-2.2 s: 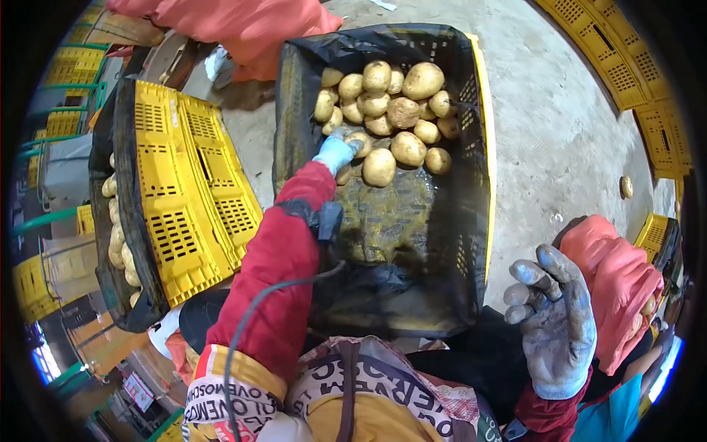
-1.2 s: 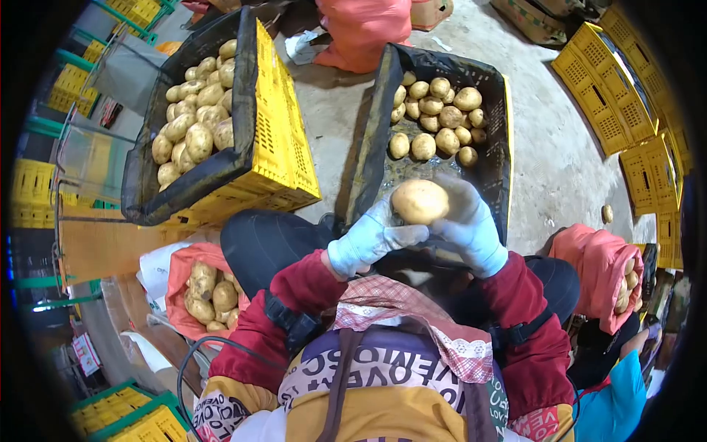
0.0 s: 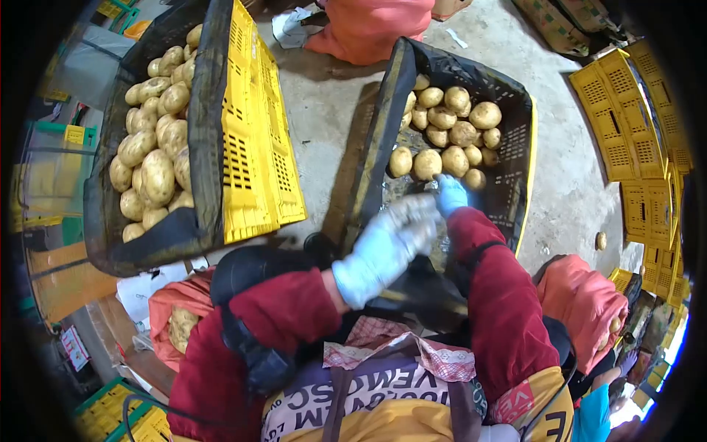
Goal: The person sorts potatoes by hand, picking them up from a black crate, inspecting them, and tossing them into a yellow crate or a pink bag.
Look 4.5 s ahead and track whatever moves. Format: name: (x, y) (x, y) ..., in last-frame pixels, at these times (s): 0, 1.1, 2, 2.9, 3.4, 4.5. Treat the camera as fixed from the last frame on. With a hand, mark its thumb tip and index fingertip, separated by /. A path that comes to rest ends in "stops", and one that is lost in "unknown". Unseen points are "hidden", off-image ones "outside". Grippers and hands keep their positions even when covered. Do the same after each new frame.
oblong yellow potato: (400, 161) (471, 275) (464, 252) hidden hidden hidden
round spotted yellow potato: (428, 165) (428, 165) (428, 165) (428, 165) (424, 168) (460, 290)
left hand: (431, 229)/(434, 204) (456, 303)/(453, 249) (458, 281)/(455, 217) (438, 245)/(441, 218) (430, 237)/(435, 215) (454, 319)/(468, 262)
right hand: (429, 192)/(436, 177) (488, 315)/(478, 239) (480, 283)/(496, 236) (431, 180)/(435, 160) (426, 166)/(423, 160) (492, 272)/(457, 270)

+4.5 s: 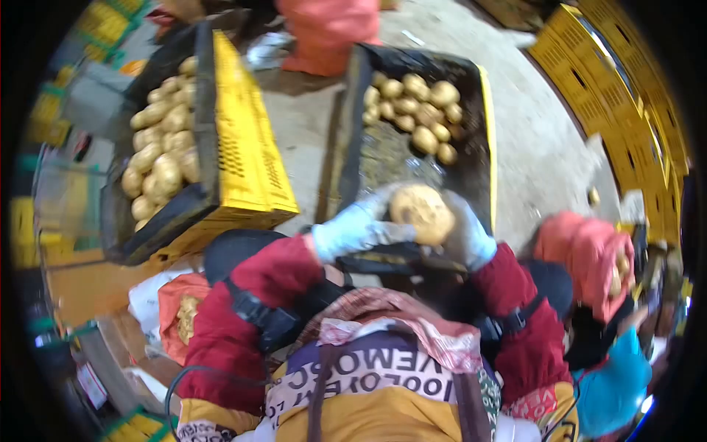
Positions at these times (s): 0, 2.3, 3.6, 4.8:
large tan potato: (424, 139) (424, 139) (418, 191) (405, 202)
left hand: (416, 233)/(422, 189) (340, 148)/(355, 134) (403, 208)/(409, 169) (399, 225)/(400, 174)
right hand: (450, 196)/(419, 204) (418, 165)/(414, 162) (419, 216)/(435, 165) (400, 222)/(409, 173)

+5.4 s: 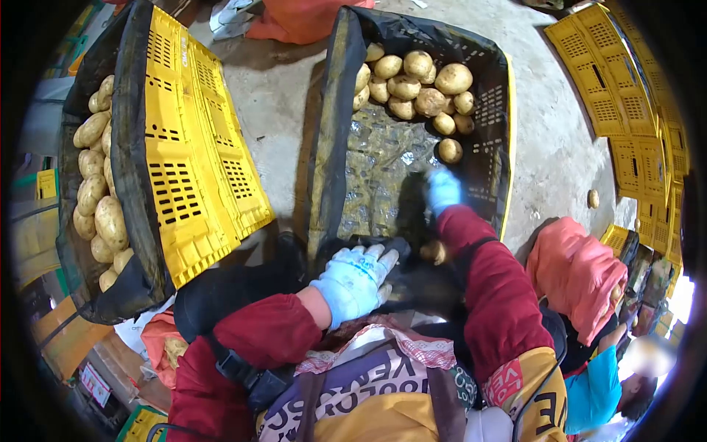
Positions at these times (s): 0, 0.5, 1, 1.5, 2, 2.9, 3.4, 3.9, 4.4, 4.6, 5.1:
small round yellow potato: (450, 150) (430, 157) (421, 238) (416, 267) (407, 248) (433, 251) stops
smooth oval yellow potato: (444, 124) (444, 124) (444, 124) (444, 124) (444, 124) (444, 124) (427, 134) (446, 266) (429, 295) (431, 291) (423, 279)
left hand: (387, 288)/(391, 254) (393, 282)/(395, 247) (409, 269)/(408, 230) (408, 326)/(418, 258) (398, 292)/(402, 232) (390, 291)/(397, 261) (391, 278)/(393, 248) (426, 292)/(428, 243) (412, 325)/(426, 247) (415, 318)/(426, 243) (385, 315)/(395, 283)
right hand: (425, 191)/(429, 177) (427, 159)/(426, 155) (443, 265)/(429, 224) (438, 317)/(446, 262) (405, 294)/(422, 235) (422, 154)/(431, 140) (429, 128)/(433, 128) (469, 290)/(457, 249) (438, 329)/(455, 267) (431, 326)/(447, 261) (395, 244)/(394, 222)

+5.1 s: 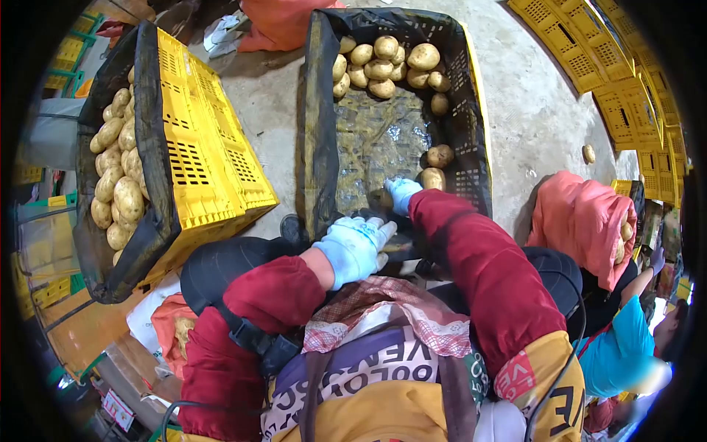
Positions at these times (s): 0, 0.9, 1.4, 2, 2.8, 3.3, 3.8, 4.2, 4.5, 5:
rough brown potato: (440, 156) (411, 135) (427, 212) (435, 216) (58, 359) hidden hidden hidden hidden hidden
round golden potato: (440, 104) (440, 104) (440, 104) (440, 104) (440, 104) (440, 104) (440, 104) (440, 104) (429, 104) (398, 104)
left hand: (381, 257)/(388, 225) (382, 224)/(382, 190) (411, 233)/(411, 182) (397, 243)/(414, 203) (71, 301)/(68, 275) (114, 158)/(127, 127) (386, 189)/(381, 159) (375, 167)/(367, 145) (380, 176)/(374, 153) (383, 179)/(371, 146)
right hand: (391, 207)/(388, 188) (418, 130)/(413, 132) (470, 196)/(437, 181) (469, 193)/(433, 184) (394, 229)/(383, 216) (399, 192)/(390, 184) (404, 127)/(410, 122) (379, 98)/(397, 81) (427, 111)/(432, 104) (409, 99)/(398, 102)

